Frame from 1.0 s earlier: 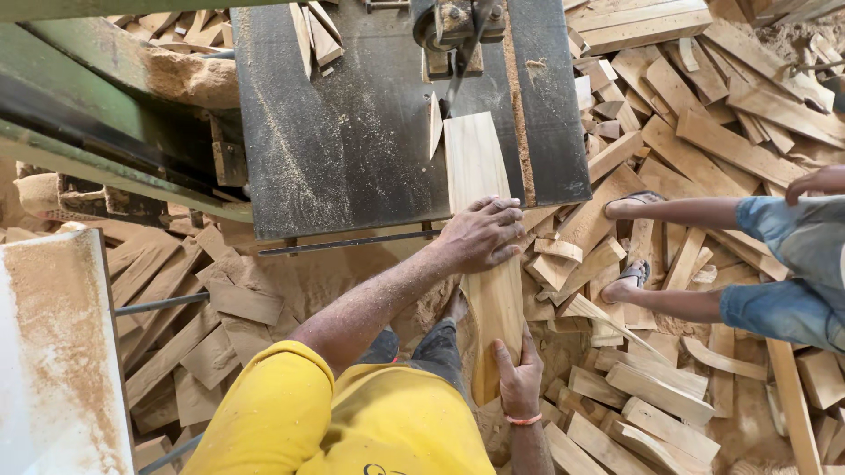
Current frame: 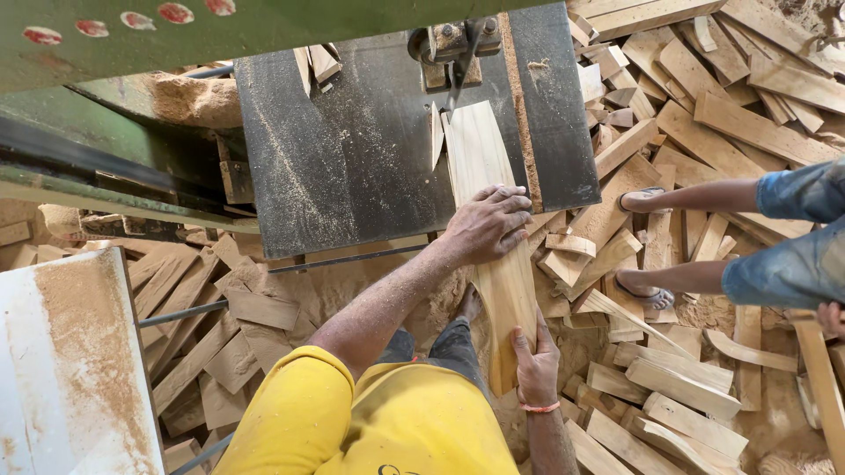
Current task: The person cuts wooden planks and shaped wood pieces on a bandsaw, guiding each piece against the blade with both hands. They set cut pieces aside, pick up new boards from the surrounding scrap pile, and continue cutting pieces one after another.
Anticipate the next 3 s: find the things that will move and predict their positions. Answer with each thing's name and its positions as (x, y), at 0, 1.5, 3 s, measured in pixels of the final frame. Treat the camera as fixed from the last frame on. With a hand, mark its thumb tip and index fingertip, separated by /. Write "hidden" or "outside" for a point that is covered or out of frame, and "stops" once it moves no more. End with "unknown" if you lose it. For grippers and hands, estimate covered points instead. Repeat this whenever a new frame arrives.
pale shaped wooden plank: (495, 251) (503, 219) (513, 196)
left hand: (528, 233)/(525, 217) (524, 188)/(523, 177) (534, 165)/(531, 158)
right hand: (515, 330)/(530, 306) (528, 285)/(542, 260) (537, 241)/(547, 215)

